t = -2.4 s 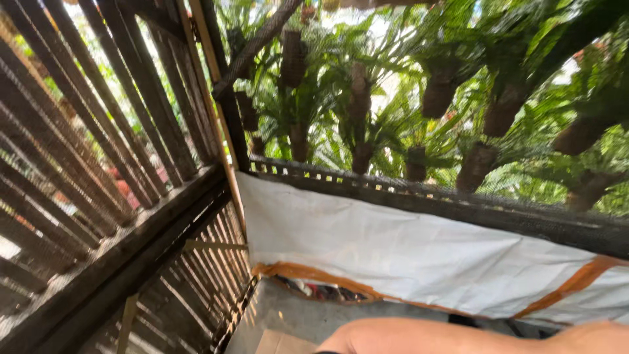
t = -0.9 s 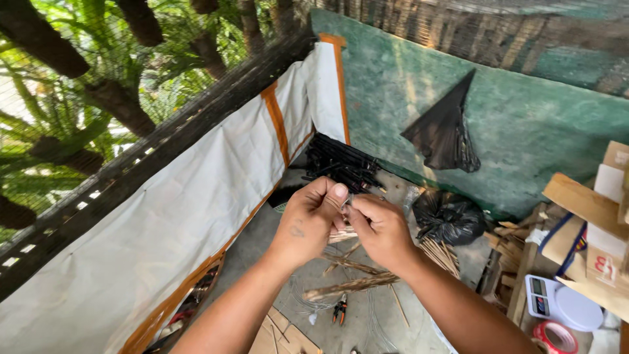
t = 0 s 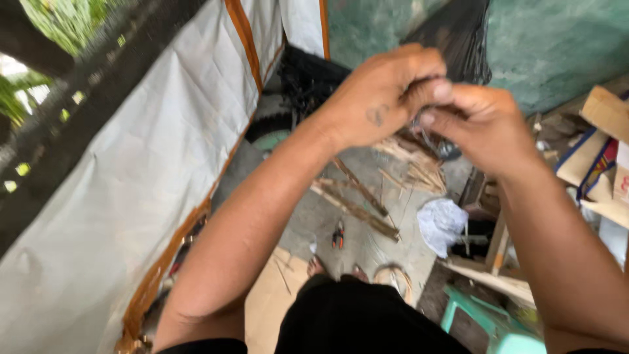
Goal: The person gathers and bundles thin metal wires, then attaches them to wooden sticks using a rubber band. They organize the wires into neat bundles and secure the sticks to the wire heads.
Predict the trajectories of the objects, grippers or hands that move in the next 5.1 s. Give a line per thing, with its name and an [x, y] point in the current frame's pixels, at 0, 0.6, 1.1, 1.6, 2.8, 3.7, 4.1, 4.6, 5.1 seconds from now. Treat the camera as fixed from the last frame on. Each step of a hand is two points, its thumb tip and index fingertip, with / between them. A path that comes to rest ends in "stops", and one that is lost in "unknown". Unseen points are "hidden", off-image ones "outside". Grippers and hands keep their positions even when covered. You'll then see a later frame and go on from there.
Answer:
bunch of wooden sticks on wire hooks: [401, 157] [410, 97] [438, 62] [466, 39] [456, 53] [464, 32] [451, 49] [444, 68] [448, 9]
left hand: [446, 90]/[434, 84] [419, 84]/[419, 56] [436, 24]/[439, 9] outside outside [385, 134]/[376, 122] [450, 47]/outside [457, 43]/[487, 37] [461, 21]/[503, 13]
right hand: [423, 120]/[418, 108] [432, 36]/[425, 45] outside/[460, 7] outside [485, 12]/[489, 8] [419, 110]/[462, 96] [404, 132]/[434, 115] [436, 128]/[456, 117] [418, 123]/[449, 105]

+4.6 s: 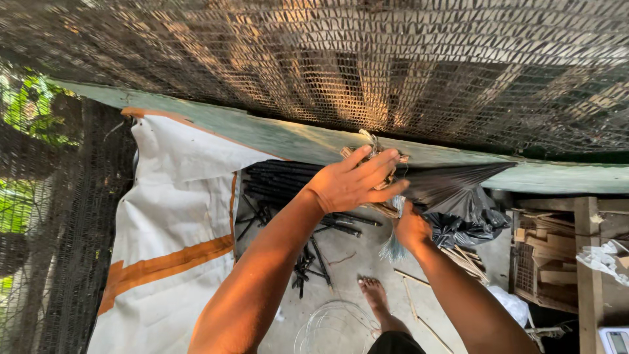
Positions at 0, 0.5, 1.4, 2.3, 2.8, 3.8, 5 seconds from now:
bunch of wooden sticks on wire hooks: [378, 167] [357, 142] hidden hidden hidden hidden hidden
left hand: [377, 187]/[405, 181] [371, 178]/[410, 178] outside outside outside outside outside
right hand: [394, 220]/[409, 202] [373, 228]/[397, 201] outside outside outside [398, 319]/[407, 320] [356, 314]/[366, 306]

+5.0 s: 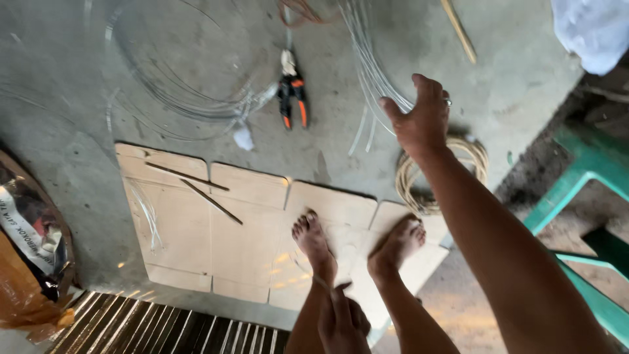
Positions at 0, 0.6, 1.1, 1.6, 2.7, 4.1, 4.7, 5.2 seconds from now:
bundle of thin straight wires: [370, 69] [385, 61] [438, 46] outside hidden hidden hidden hidden
short thin wire strand: [314, 276] [321, 256] [325, 252] [320, 257] hidden [326, 261] [342, 262] [340, 260]
coil of tan rattan cord: [442, 175] [442, 175] [442, 175] [442, 175] [442, 175] [442, 175] [419, 194] [392, 163]
left hand: [335, 286]/[354, 284] [333, 271]/[348, 265] [340, 269]/[355, 263] [334, 278]/[353, 272] [334, 285]/[336, 266] [330, 279]/[344, 275] [352, 273]/[366, 274] [351, 266]/[369, 265]
right hand: [386, 103]/[417, 78] [388, 95]/[397, 93] [413, 84]/[418, 73] [388, 43]/[382, 31] [386, 232]/[380, 227] [451, 200]/[480, 145] [445, 180]/[449, 175] [416, 191]/[418, 172]

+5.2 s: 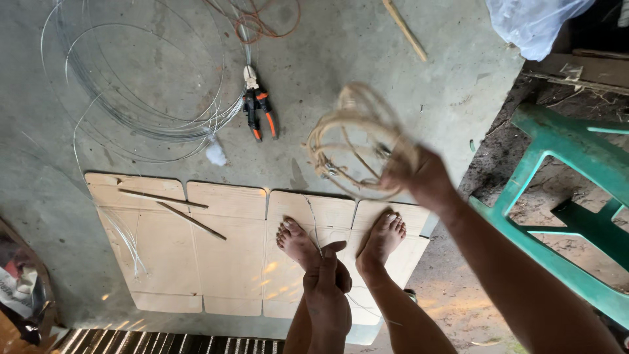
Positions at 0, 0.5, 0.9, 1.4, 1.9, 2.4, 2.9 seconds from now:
short thin wire strand: [318, 244] [345, 316] [338, 311] [327, 307] [316, 326] outside hidden
coil of tan rattan cord: [360, 146] [317, 220] [299, 227] [283, 232] [273, 245] outside hidden
small silver pliers: [385, 153] [385, 153] [385, 153] [385, 140] [314, 68] stops
left hand: [328, 248]/[347, 246] [319, 249]/[314, 235] [310, 257]/[301, 256] [292, 268]/[285, 263] [292, 280]/[288, 276] outside unknown
right hand: [387, 169]/[387, 151] [331, 286]/[322, 267] [387, 203]/[396, 170] [383, 157]/[388, 158] [333, 135]/[331, 113] outside unknown

